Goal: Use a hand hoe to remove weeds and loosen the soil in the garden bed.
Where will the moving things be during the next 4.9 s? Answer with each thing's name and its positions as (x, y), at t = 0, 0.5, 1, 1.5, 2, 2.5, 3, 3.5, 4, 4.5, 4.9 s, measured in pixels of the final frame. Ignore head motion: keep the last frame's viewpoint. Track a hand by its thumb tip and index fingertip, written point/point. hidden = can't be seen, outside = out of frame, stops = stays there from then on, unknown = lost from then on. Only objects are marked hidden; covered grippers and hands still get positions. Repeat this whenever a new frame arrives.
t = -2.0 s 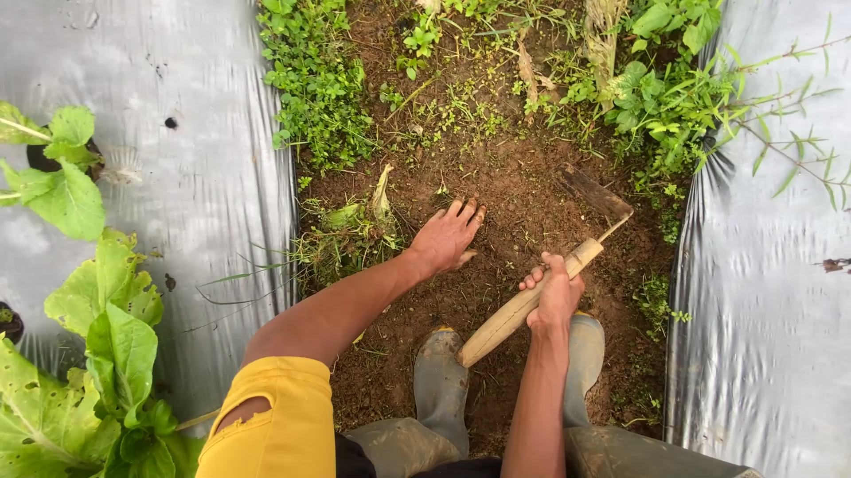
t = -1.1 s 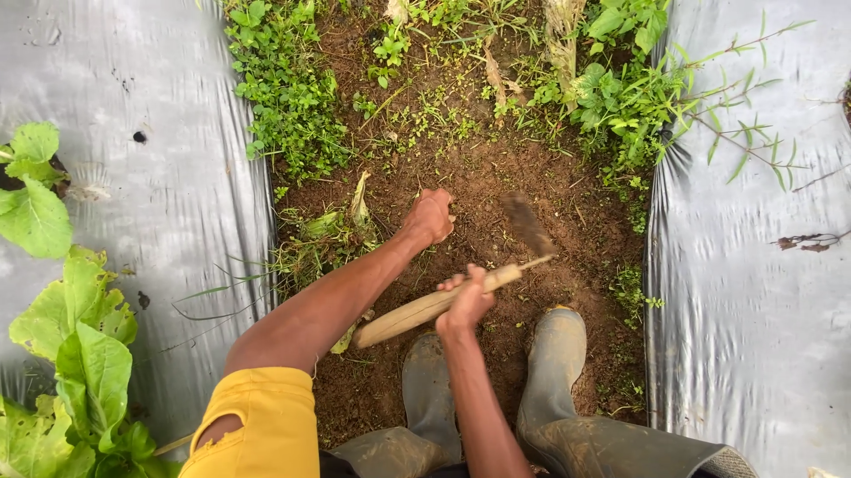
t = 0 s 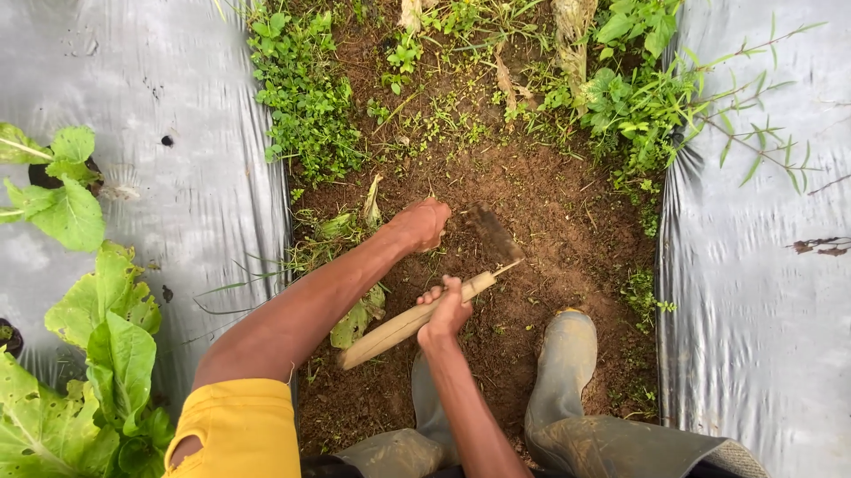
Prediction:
hand hoe with wooden handle: (468, 288) (461, 287) (453, 294) (533, 284) (536, 281) (435, 311) (533, 271) (528, 263) (516, 271) (515, 272) (481, 286)
left hand: (429, 240)/(433, 240) (397, 218)/(400, 213) (412, 223)/(408, 202) (434, 250)/(440, 247) (429, 246)/(428, 244) (420, 247)/(419, 237) (347, 257)/(345, 240) (450, 298)/(444, 276) (410, 282)/(425, 271) (384, 257)/(391, 253) (403, 238)/(414, 241)
right hand: (446, 276)/(449, 287) (438, 273)/(438, 284) (431, 283)/(433, 293) (517, 267)/(518, 279) (522, 262)/(524, 275) (413, 305)/(419, 316) (512, 257)/(513, 269) (505, 253)/(508, 258) (491, 261)/(494, 271) (495, 259)/(494, 264) (461, 280)/(462, 285)

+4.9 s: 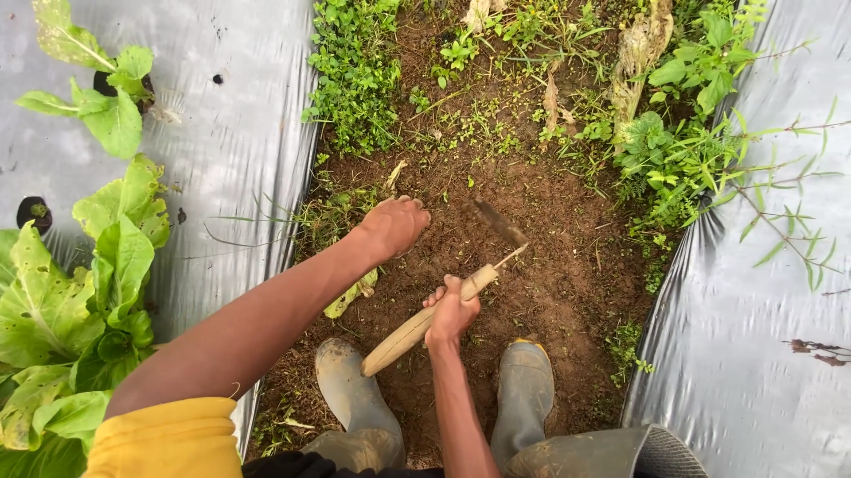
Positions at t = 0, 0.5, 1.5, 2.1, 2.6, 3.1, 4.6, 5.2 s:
hand hoe with wooden handle: (467, 288) (492, 289) (466, 279) (453, 272) (422, 278) (434, 273) (445, 274) (422, 266)
left hand: (407, 221)/(417, 227) (398, 214)/(402, 223) (407, 207)/(412, 212) (394, 228)/(403, 204) (404, 221)/(406, 186) (387, 220)/(390, 210) (354, 223)/(365, 222) (391, 223)/(392, 188)
right hand: (449, 276)/(449, 281) (474, 272)/(475, 279) (448, 263)/(448, 268) (436, 259)/(438, 266) (402, 277)/(400, 283) (414, 283)/(416, 289) (429, 261)/(428, 266) (405, 277)/(405, 284)

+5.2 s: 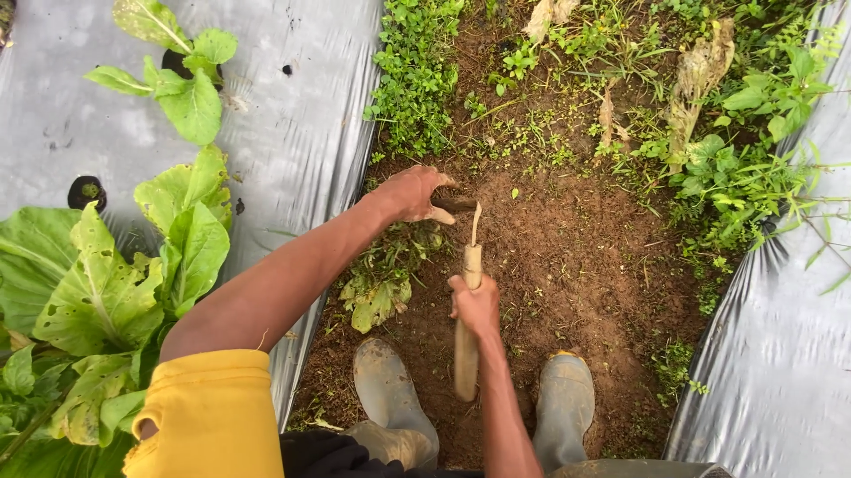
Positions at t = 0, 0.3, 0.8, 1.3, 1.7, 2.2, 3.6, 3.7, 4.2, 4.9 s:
hand hoe with wooden handle: (472, 271) (477, 270) (505, 271) (596, 305) (621, 309) (652, 305) (695, 285) (696, 291) (694, 299) (688, 309)
left hand: (450, 225)/(449, 190) (437, 224)/(439, 211) (415, 216)/(413, 207) (409, 218)/(406, 203) (586, 273)/(598, 268) (766, 241)/(806, 245) (668, 238)/(660, 230) (682, 239)/(672, 233) (735, 257)/(710, 233) (692, 251)/(695, 236)
right hand: (455, 280)/(454, 288) (461, 287)/(464, 293) (484, 273)/(485, 278) (585, 285)/(582, 298) (613, 289)/(608, 300) (641, 283)/(641, 283) (676, 269)/(666, 279) (676, 272)/(666, 280) (678, 282)/(667, 290) (672, 294)/(664, 298)

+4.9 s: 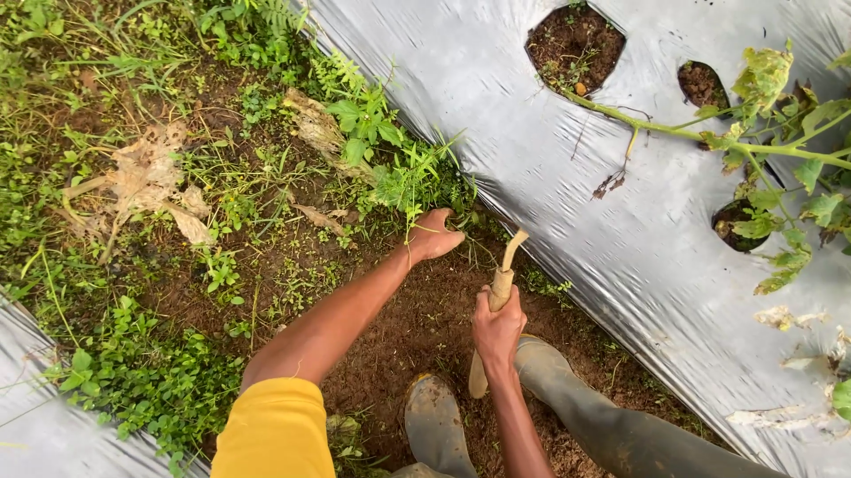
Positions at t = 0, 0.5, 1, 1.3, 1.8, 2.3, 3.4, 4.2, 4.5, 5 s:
left hand: (461, 236)/(452, 216) (457, 227)/(450, 218) (467, 232)/(454, 223) (464, 227)/(459, 223) (460, 229)/(457, 228) (459, 232)/(457, 230) (481, 219)/(466, 230) (461, 216)/(456, 218) (462, 218)/(458, 224) (461, 222)/(456, 229)

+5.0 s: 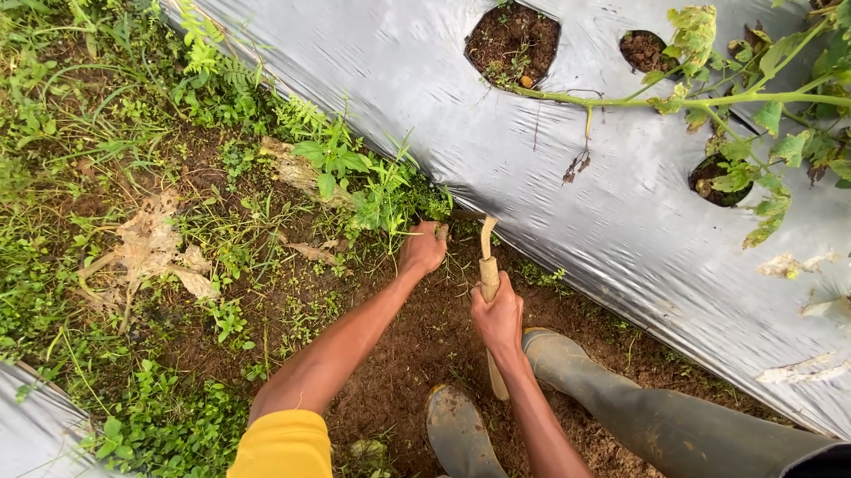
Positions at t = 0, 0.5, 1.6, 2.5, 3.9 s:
hand hoe with wooden handle: (489, 279) (486, 286) (471, 273) (468, 263) (468, 276)
left hand: (444, 233)/(443, 240) (421, 240)/(422, 242) (435, 225)/(431, 228) (429, 218)/(426, 207) (443, 227)/(434, 231)
right hand: (475, 290)/(482, 287) (474, 294)/(475, 296) (457, 282)/(467, 288) (458, 268)/(462, 273) (459, 285)/(463, 283)

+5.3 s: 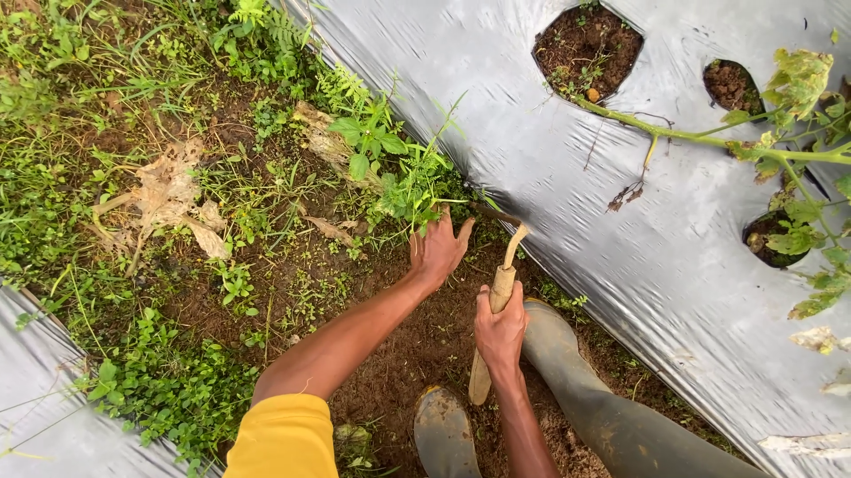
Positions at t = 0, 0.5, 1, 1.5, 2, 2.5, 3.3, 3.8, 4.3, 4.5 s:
hand hoe with wooden handle: (503, 285) (498, 272) (491, 264) (473, 268) (489, 262) (482, 268) (475, 253) (478, 247) (472, 240) (465, 247)
left hand: (473, 221)/(447, 215) (463, 203)/(449, 199) (444, 216)/(435, 215) (443, 216)/(434, 223) (445, 221)/(449, 214) (429, 195)/(413, 185) (423, 213)/(419, 212) (424, 215)/(419, 214) (419, 219)/(419, 218) (421, 220)/(425, 227)
right hand: (486, 290)/(490, 296) (481, 275)/(488, 286) (475, 269)/(484, 274) (458, 276)/(468, 276) (470, 267)/(477, 270) (464, 271)/(473, 279) (454, 255)/(461, 264) (458, 251)/(463, 256) (450, 243)/(457, 249) (451, 257)/(460, 261)

